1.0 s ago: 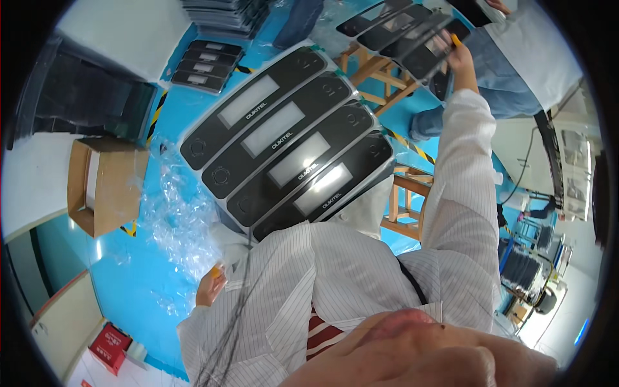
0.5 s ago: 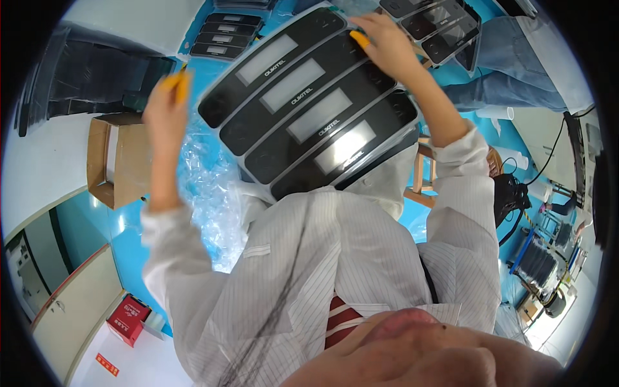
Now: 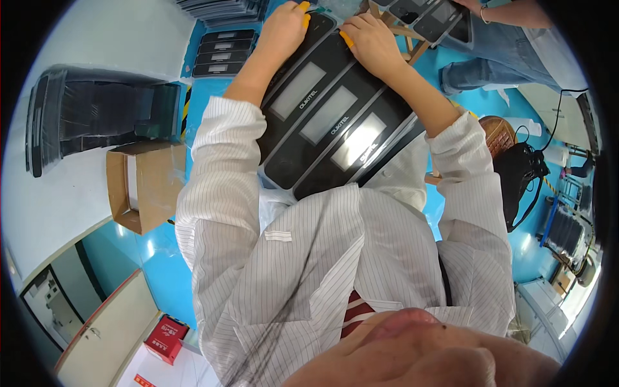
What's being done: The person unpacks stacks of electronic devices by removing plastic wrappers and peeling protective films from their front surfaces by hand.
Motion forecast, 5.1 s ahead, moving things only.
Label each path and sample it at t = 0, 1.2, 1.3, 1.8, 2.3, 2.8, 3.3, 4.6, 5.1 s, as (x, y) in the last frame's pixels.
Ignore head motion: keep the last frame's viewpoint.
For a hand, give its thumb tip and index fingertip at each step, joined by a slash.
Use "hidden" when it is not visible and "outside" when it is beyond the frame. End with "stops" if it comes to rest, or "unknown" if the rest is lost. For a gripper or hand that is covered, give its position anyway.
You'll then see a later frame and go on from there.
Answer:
sheet of four black panels: (324, 104) (310, 101) (306, 101) (309, 108) (309, 108) (331, 100) outside (446, 33) (446, 33)
clear protective film: (321, 99) (300, 122) (298, 116) (316, 105) (322, 119) (315, 107) (266, 209) hidden hidden
clear protective film: hidden hidden hidden hidden hidden hidden (320, 102) (315, 103) (302, 112)
left hand: (307, 20)/(308, 14) (320, 107)/(318, 96) (327, 108)/(315, 93) (351, 112)/(349, 103) (374, 135)/(375, 112) (349, 116)/(351, 104) (252, 201)/(252, 203) (309, 18)/(310, 15) (333, 111)/(324, 106)
right hand: (353, 41)/(341, 27) (373, 70)/(371, 61) (378, 57)/(376, 51) (402, 91)/(402, 81) (385, 133)/(383, 126) (406, 78)/(382, 67) unknown

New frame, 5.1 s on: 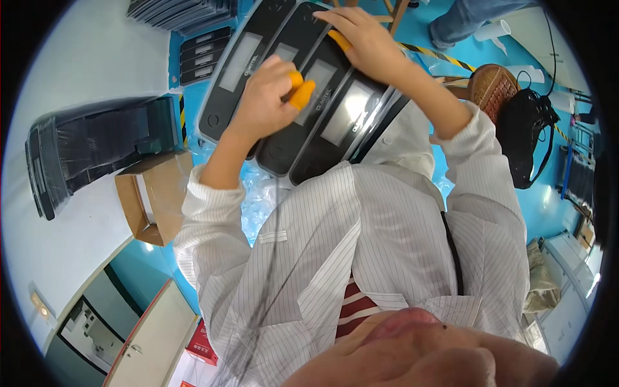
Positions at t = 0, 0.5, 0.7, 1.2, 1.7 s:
sheet of four black panels: (302, 85) (303, 90) (304, 89) (311, 89) (314, 91)
clear protective film: (295, 95) (302, 78) (309, 85) (320, 78) (322, 76)
left hand: (310, 89)/(299, 86) (339, 68)/(321, 68) (337, 70)/(323, 73) (333, 67)/(325, 64) (336, 69)/(327, 64)
right hand: (342, 31)/(326, 20) (342, 21)/(324, 11) (305, 5)/(317, 4) (312, 5)/(318, 0) (317, 3)/(323, 4)

